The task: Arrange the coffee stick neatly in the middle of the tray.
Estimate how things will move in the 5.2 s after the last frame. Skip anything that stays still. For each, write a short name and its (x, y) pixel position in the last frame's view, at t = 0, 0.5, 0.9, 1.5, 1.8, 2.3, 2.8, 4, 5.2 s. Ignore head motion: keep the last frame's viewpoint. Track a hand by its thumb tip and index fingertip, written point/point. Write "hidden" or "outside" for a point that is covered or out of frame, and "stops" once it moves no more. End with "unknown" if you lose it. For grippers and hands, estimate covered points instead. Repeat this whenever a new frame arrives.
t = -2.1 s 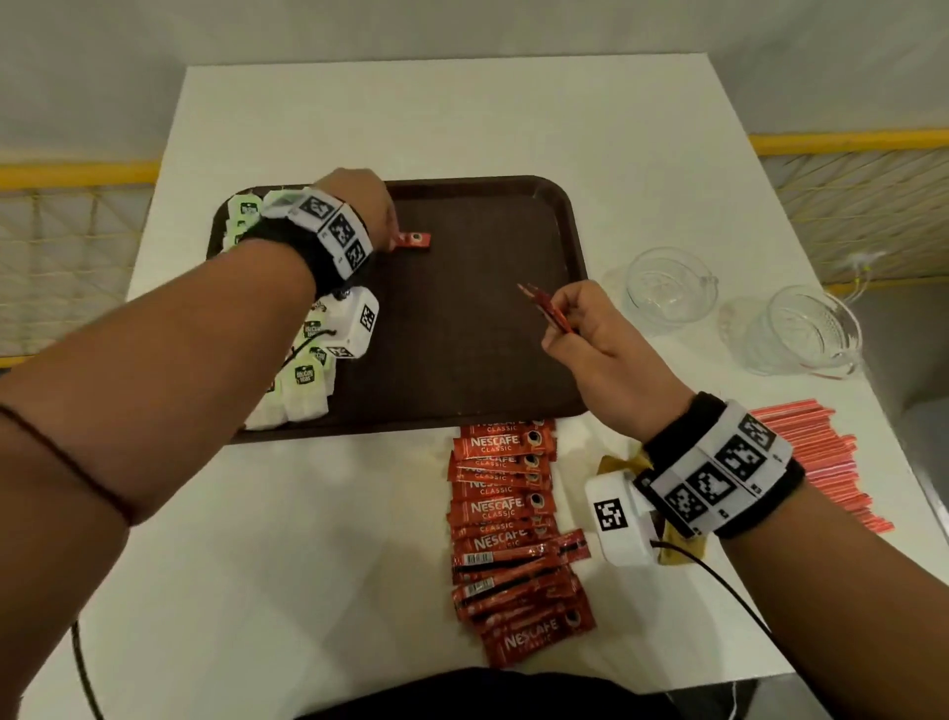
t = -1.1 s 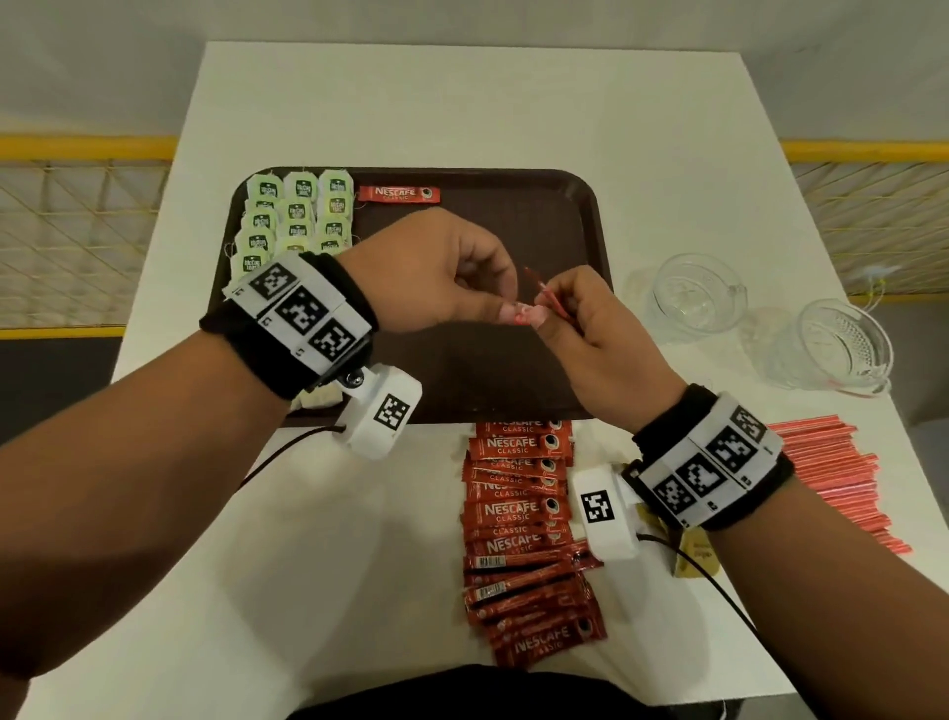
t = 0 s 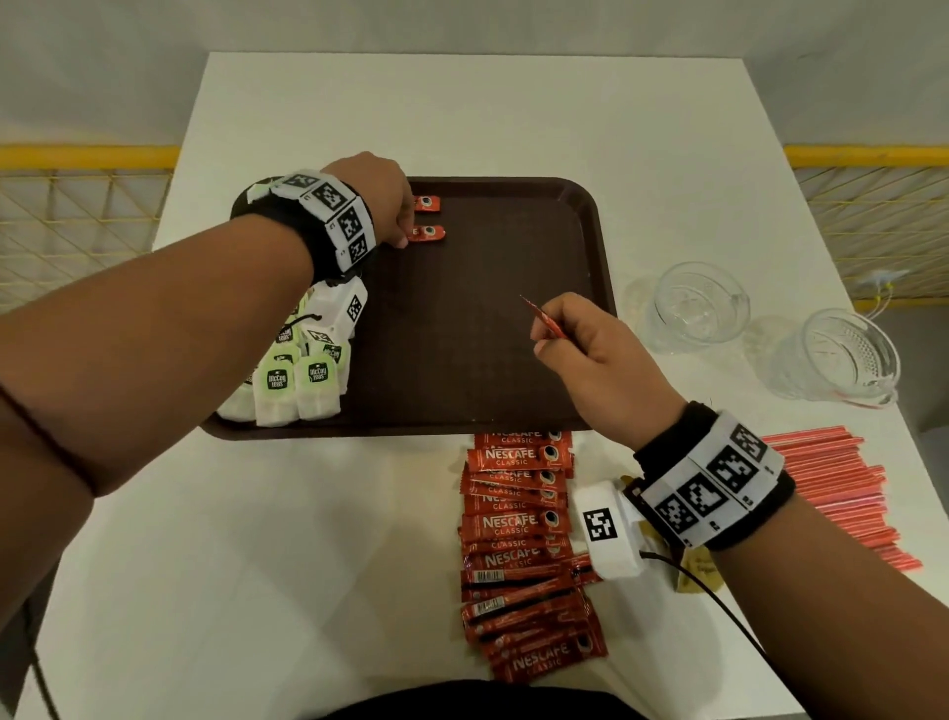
red Nescafe coffee stick: (546, 319) (536, 326) (535, 345) (421, 305) (429, 292) (418, 233) (406, 236) stops
left hand: (403, 243)/(402, 233) (459, 216)/(445, 214) (535, 317)/(516, 334) (415, 285)/(414, 287) (412, 295)/(412, 285) (405, 244)/(397, 235) (502, 359)/(487, 358) (502, 491)/(483, 473) (411, 289)/(405, 277)
right hand: (537, 332)/(535, 341) (545, 341)/(535, 325) (531, 348)/(532, 342) (518, 491)/(520, 468) (521, 502)/(527, 487) (530, 500)/(534, 490) (556, 472)/(572, 465) (525, 469)/(545, 482) (508, 369)/(514, 372)

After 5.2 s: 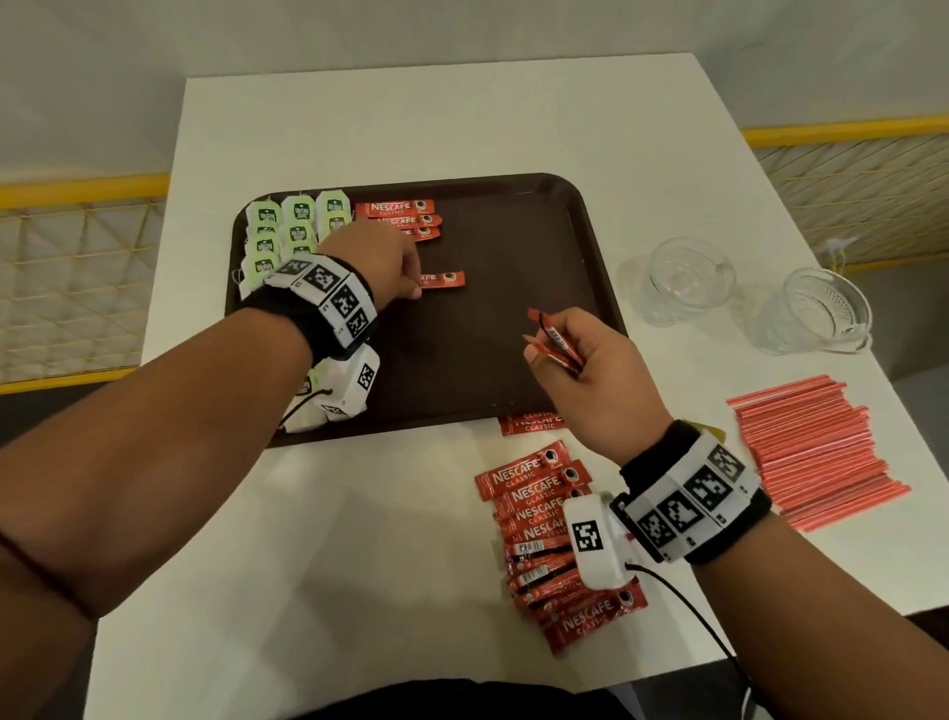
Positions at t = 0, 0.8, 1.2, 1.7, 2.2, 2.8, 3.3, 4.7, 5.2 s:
red Nescafe coffee stick: (433, 279) (415, 239) stops
red Nescafe coffee stick: (549, 352) (543, 330) (528, 340) (496, 349) (428, 288) (427, 253) stops
red Nescafe coffee stick: (558, 338) (560, 328) (548, 330) (539, 349) (552, 328) (536, 345) (544, 360) (433, 267) (433, 267)
left hand: (418, 287)/(411, 277) (400, 253)/(378, 227) (391, 227)/(379, 228) (508, 328)/(514, 324) (407, 278)/(405, 277) (408, 260)/(401, 260) (525, 355)/(529, 351) (517, 325)/(507, 327) (544, 455)/(544, 429)
right hand: (529, 347)/(535, 349) (544, 343)/(536, 360) (548, 343)/(523, 364) (521, 348)/(503, 331) (556, 333)/(533, 333) (563, 346)/(541, 366) (538, 360)/(532, 348) (575, 431)/(570, 429) (583, 436)/(580, 439)

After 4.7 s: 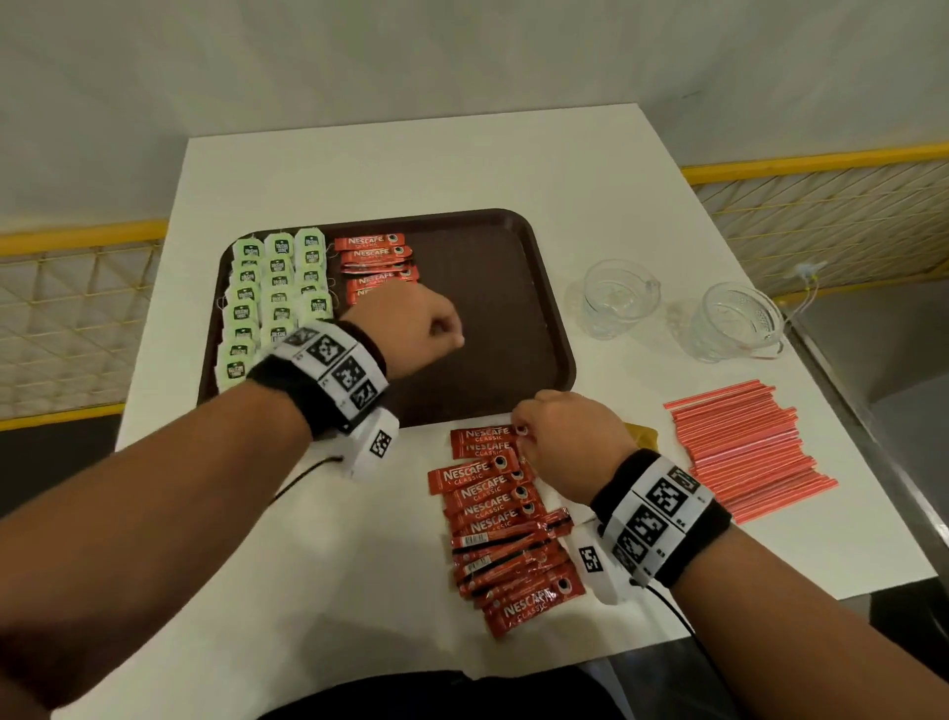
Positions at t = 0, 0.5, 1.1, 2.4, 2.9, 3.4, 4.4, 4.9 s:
red Nescafe coffee stick: hidden (511, 453) (422, 361) (397, 283) stops
red Nescafe coffee stick: hidden (545, 441) (522, 453) (471, 380) (400, 359) (400, 310) (402, 296) (405, 284)
red Nescafe coffee stick: (470, 472) (470, 472) (470, 472) (470, 472) (455, 475) (452, 476) (458, 441) (461, 405)
left hand: (461, 336)/(454, 339) (491, 454)/(493, 433) (404, 356)/(408, 345) (478, 401)/(483, 385) (401, 367)/(391, 345) (394, 316)/(384, 302) (457, 281)/(424, 297) (447, 407)/(450, 404)
right hand: (517, 431)/(516, 431) (527, 437)/(525, 440) (521, 442)/(531, 441) (499, 392)/(501, 391) (470, 471)/(465, 451) (481, 467)/(480, 465) (479, 446)/(490, 443) (471, 421)/(480, 389)

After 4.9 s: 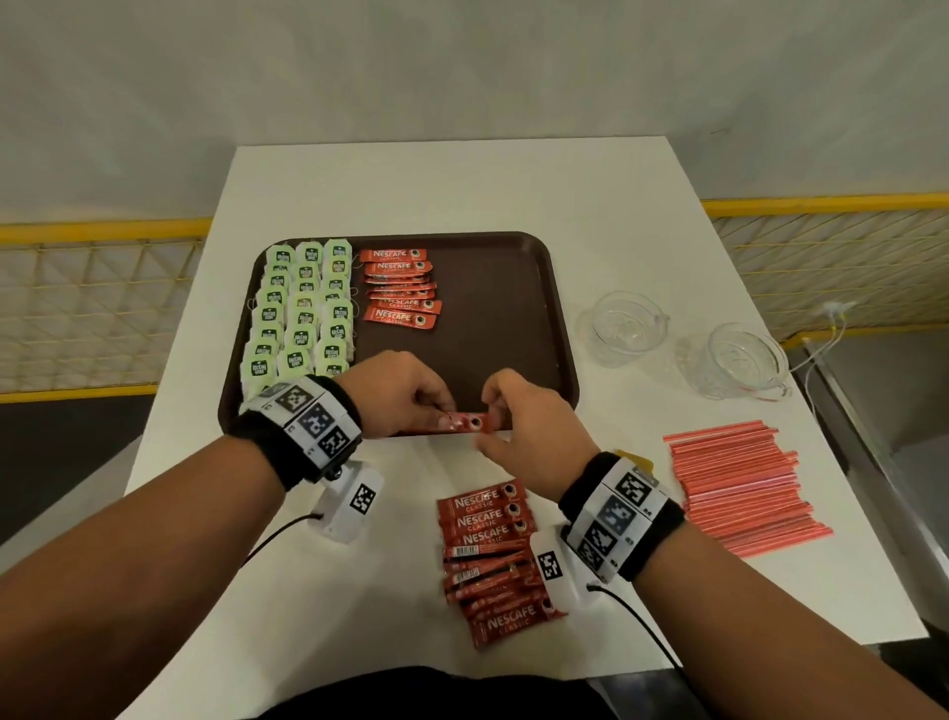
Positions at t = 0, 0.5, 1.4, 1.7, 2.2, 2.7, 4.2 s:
red Nescafe coffee stick: (461, 423) (420, 388) (429, 321) (414, 332) stops
red Nescafe coffee stick: (480, 497) (472, 500) (471, 500) (471, 500) (474, 498) (473, 501) (477, 431)
left hand: (450, 422)/(454, 418) (409, 396)/(411, 380) (425, 326)/(419, 307) (376, 285)/(384, 274) (390, 282)/(386, 277) (454, 281)/(425, 270) (486, 445)/(481, 432)
right hand: (471, 437)/(482, 407) (486, 505)/(491, 487) (485, 502)/(492, 494) (486, 503)/(493, 495) (489, 502)/(494, 495) (487, 505)/(494, 496) (486, 438)/(495, 434)

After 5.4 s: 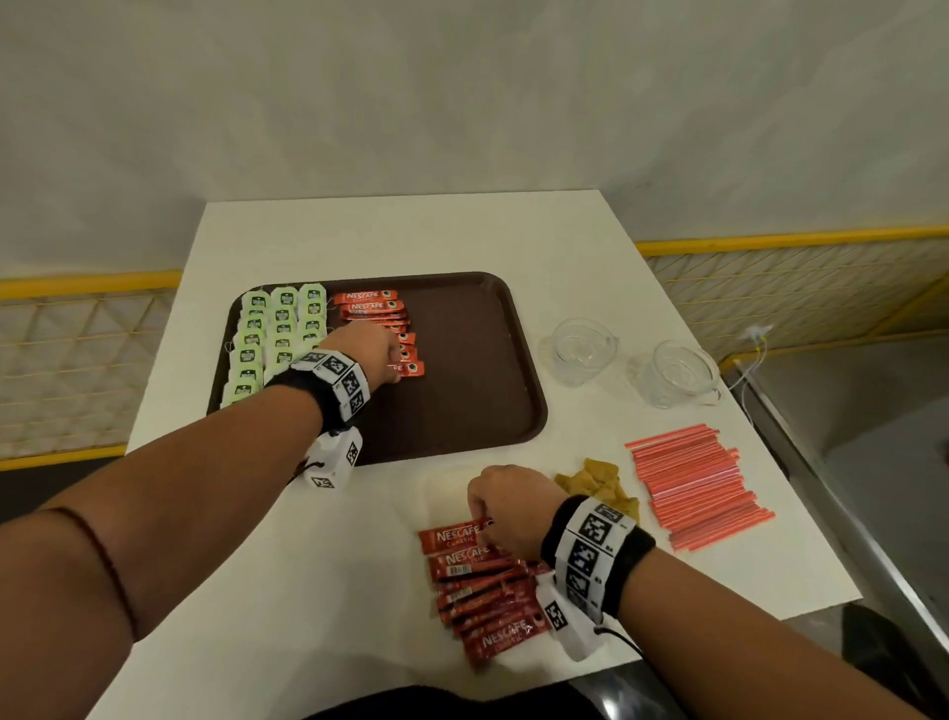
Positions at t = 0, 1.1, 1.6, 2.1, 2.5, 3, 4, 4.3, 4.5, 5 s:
red Nescafe coffee stick: (454, 536) (446, 447) (393, 419) (395, 395) (402, 371) (415, 367) (394, 369) (394, 369) (394, 369) hidden
red Nescafe coffee stick: (464, 557) (464, 557) (459, 545) (468, 489) (469, 481) (459, 471) (394, 411) (400, 423) (400, 411) (397, 378)
red Nescafe coffee stick: hidden hidden hidden (475, 548) (475, 548) (475, 548) (475, 548) (460, 547) (460, 540) (450, 491)
left hand: (397, 374)/(393, 359) (435, 440)/(439, 437) (378, 419)/(379, 414) (384, 390)/(386, 388) (387, 362)/(387, 368) (414, 370)/(408, 358) (377, 412)/(378, 410) (387, 432)/(383, 415) (385, 427)/(385, 411) (387, 385)/(384, 374)
right hand: (482, 526)/(479, 518) (468, 490)/(476, 460) (480, 541)/(480, 531) (490, 495)/(499, 488) (488, 484)/(498, 482) (476, 470)/(485, 468) (474, 536)/(478, 502) (483, 541)/(480, 527) (483, 536)/(487, 529) (475, 507)/(484, 503)

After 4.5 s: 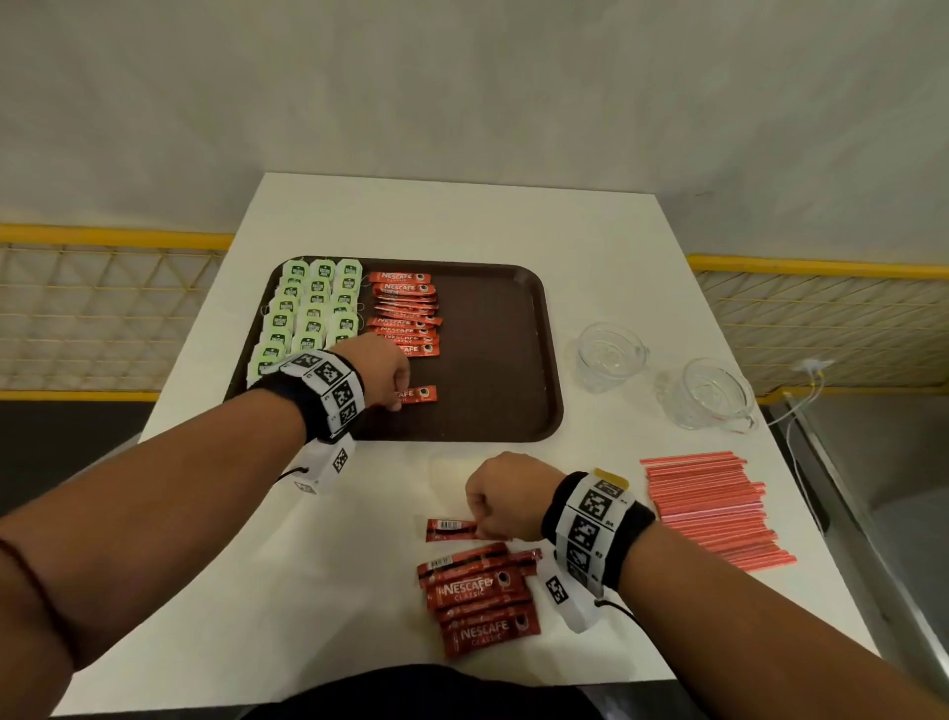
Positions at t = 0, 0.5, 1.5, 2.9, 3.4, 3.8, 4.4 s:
red Nescafe coffee stick: (415, 393) (417, 361) stops
red Nescafe coffee stick: (454, 528) (449, 478) (417, 376) stops
red Nescafe coffee stick: (461, 558) (461, 558) (461, 558) (512, 518) (534, 504) (520, 494) (510, 484)
red Nescafe coffee stick: hidden hidden hidden (507, 572) (504, 538) (495, 514) (492, 490)
red Nescafe coffee stick: hidden hidden hidden (553, 574) (543, 534) (525, 526) (497, 492)
left hand: (399, 407)/(400, 391) (406, 366)/(405, 355) (398, 377)/(394, 368) (499, 636)/(487, 586) (486, 562)/(487, 541) (479, 542)/(476, 514) (485, 497)/(477, 484)
right hand: (478, 528)/(483, 522) (473, 498)/(482, 495) (465, 557)/(475, 529) (551, 530)/(564, 535) (574, 522)/(561, 514) (543, 521)/(537, 502) (496, 494)/(503, 498)

